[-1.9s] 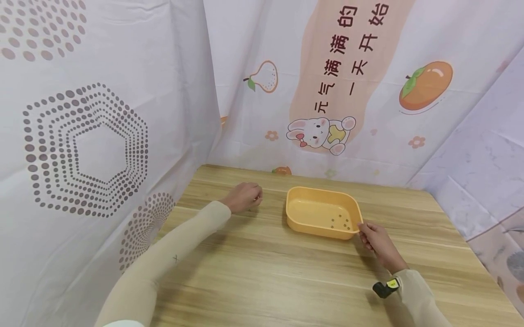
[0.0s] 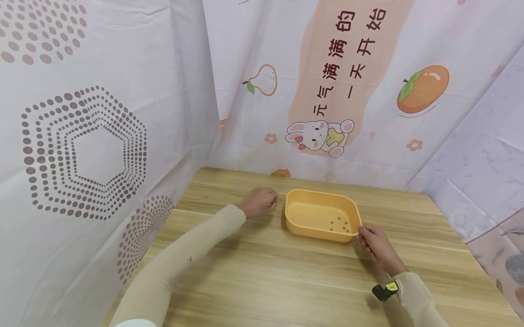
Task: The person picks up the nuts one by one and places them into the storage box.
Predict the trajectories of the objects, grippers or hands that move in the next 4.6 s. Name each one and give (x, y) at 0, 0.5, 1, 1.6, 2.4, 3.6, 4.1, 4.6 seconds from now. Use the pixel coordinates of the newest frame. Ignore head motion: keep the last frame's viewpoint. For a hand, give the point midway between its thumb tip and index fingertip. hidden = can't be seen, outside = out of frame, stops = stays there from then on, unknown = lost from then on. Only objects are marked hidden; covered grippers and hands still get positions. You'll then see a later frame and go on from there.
left hand: (273, 205) (277, 206) (280, 208) (284, 210) (285, 211) (267, 211) (255, 216) (249, 216)

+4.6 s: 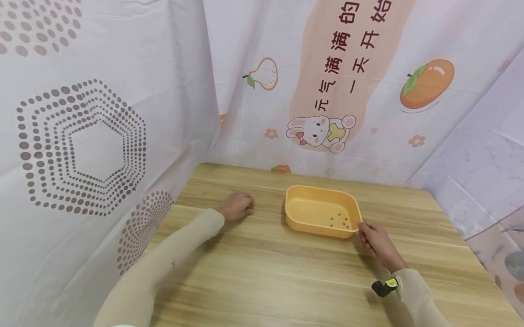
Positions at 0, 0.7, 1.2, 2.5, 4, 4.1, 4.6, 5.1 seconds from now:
left hand: (250, 213) (245, 211) (244, 211) (242, 209) (251, 205) (252, 205) (256, 203) (259, 202)

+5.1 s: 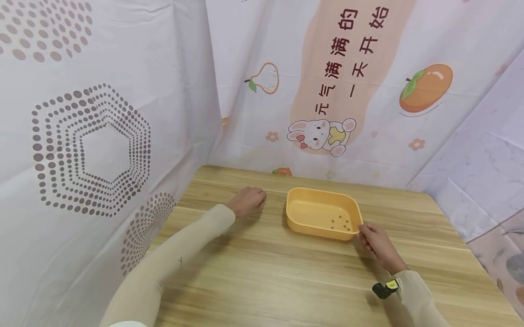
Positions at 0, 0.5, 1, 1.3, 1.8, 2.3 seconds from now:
small metal nut: hidden (270, 200) (275, 200) (280, 200) (284, 203) hidden
left hand: (261, 204) (267, 203) (273, 202) (278, 203) (284, 205) (287, 207)

